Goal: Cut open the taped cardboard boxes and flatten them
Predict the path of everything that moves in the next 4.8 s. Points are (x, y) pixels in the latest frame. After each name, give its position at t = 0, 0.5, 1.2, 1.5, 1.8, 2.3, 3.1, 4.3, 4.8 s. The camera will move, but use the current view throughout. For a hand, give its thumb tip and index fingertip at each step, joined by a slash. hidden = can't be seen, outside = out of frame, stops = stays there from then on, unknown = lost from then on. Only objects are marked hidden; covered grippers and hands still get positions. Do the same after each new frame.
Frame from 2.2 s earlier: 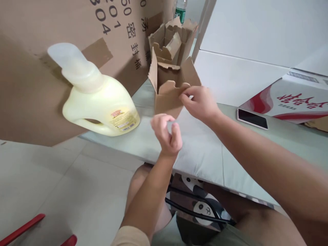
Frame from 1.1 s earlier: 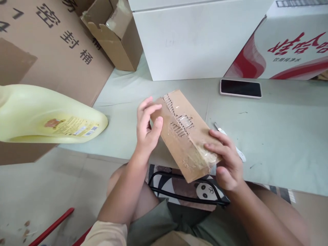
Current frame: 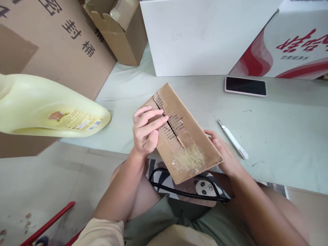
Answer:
small taped cardboard box: (183, 134) (185, 132) (186, 134) (187, 133) (175, 132) (199, 122) (200, 130) (196, 138) (209, 143)
white utility knife: (233, 140) (233, 140) (233, 140) (233, 140) (233, 140) (233, 140) (233, 140) (230, 133) (249, 121)
left hand: (155, 131)/(169, 119) (161, 133)/(171, 118) (162, 134)/(175, 119) (162, 132)/(177, 119) (144, 130)/(160, 113) (159, 111)/(179, 114) (169, 119)/(167, 111) (166, 132)/(174, 115) (180, 138)/(188, 119)
right hand: (211, 138)/(199, 134) (220, 163)/(209, 136) (221, 170)/(206, 138) (218, 137)/(203, 128) (223, 138)/(201, 131) (223, 161)/(237, 139) (223, 146)/(214, 120) (230, 137)/(233, 139) (253, 132)/(255, 120)

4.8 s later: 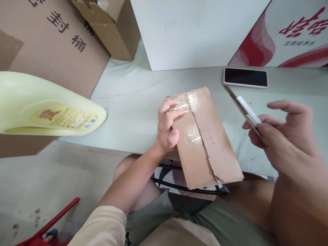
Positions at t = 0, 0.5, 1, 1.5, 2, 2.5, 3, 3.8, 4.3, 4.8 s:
small taped cardboard box: (205, 138) (218, 142) (221, 143) (218, 145) (220, 143) stops
white utility knife: (247, 113) (302, 115) (265, 141) (250, 137) (252, 134) (256, 135) (253, 134) (278, 152) (259, 143) (256, 141)
left hand: (175, 134)/(183, 113) (193, 136)/(200, 116) (198, 138)/(205, 117) (199, 137)/(206, 118) (198, 138)/(205, 117) (196, 136)/(205, 116) stops
right hand: (251, 125)/(254, 112) (281, 144)/(292, 124) (241, 135)/(235, 130) (235, 135)/(228, 126) (234, 134)/(229, 124) (236, 134)/(230, 124) (233, 134)/(227, 124) (254, 142)/(243, 133) (242, 138)/(233, 132) (238, 138)/(230, 133)

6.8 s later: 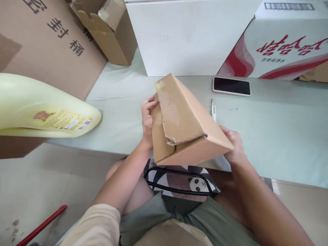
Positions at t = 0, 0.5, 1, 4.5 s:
small taped cardboard box: (186, 123) (182, 113) (198, 113) (197, 141)
right hand: (226, 130)/(209, 136) (229, 131)/(221, 113) (266, 142)/(246, 121) (224, 121)/(224, 122)

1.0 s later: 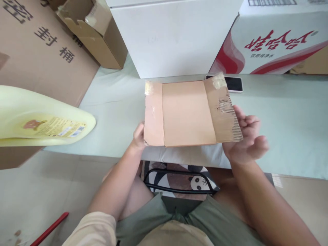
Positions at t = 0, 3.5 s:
small taped cardboard box: (190, 113) (191, 141)
left hand: (144, 120)/(148, 126) (164, 130)/(166, 124)
right hand: (256, 138)/(237, 118) (217, 119)/(217, 120)

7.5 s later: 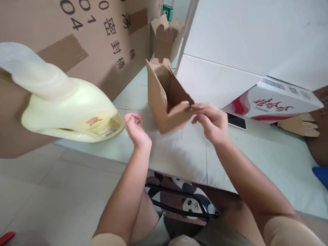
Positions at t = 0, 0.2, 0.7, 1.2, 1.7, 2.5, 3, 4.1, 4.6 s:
small taped cardboard box: (168, 99) (197, 131) (226, 140) (221, 146) (224, 151) (216, 152) (199, 133) (226, 144) (226, 145)
left hand: (129, 115)/(135, 117) (143, 109)/(148, 106) (194, 117)/(192, 119) (198, 120)/(188, 110) (200, 127)/(192, 115) (199, 127)/(197, 125) unknown
right hand: (197, 114)/(189, 120) (241, 158)/(231, 163) (237, 159)/(241, 156) (233, 159)/(243, 148) (260, 181)/(238, 154) (231, 170)/(227, 163) (235, 155)/(220, 143) (235, 165)/(225, 157) (236, 166)/(223, 158)

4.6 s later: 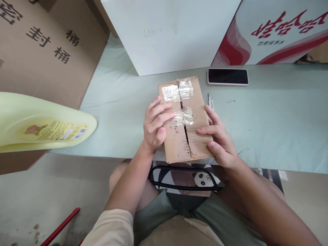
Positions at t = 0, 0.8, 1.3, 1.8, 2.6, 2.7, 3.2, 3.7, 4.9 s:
small taped cardboard box: (186, 120) (187, 120) (186, 120) (187, 121) (188, 122) (188, 122) (188, 121) (186, 122) (197, 134)
white utility knife: (211, 104) (214, 112) (214, 113) (216, 114) (218, 152) (214, 152) (216, 152) (215, 153) (245, 136)
left hand: (162, 131)/(174, 116) (160, 129)/(175, 116) (159, 129)/(175, 115) (159, 128)/(175, 116) (164, 133)/(178, 116) (164, 133)/(178, 116) (163, 132)/(178, 116) (163, 132)/(178, 117) (176, 148)/(186, 130)
right hand: (206, 144)/(194, 136) (211, 123)/(210, 117) (212, 122)/(214, 113) (212, 121)/(214, 112) (208, 151)/(210, 145) (209, 154)/(207, 154) (214, 150)/(211, 154) (216, 154)/(213, 159) (240, 151)/(246, 140)

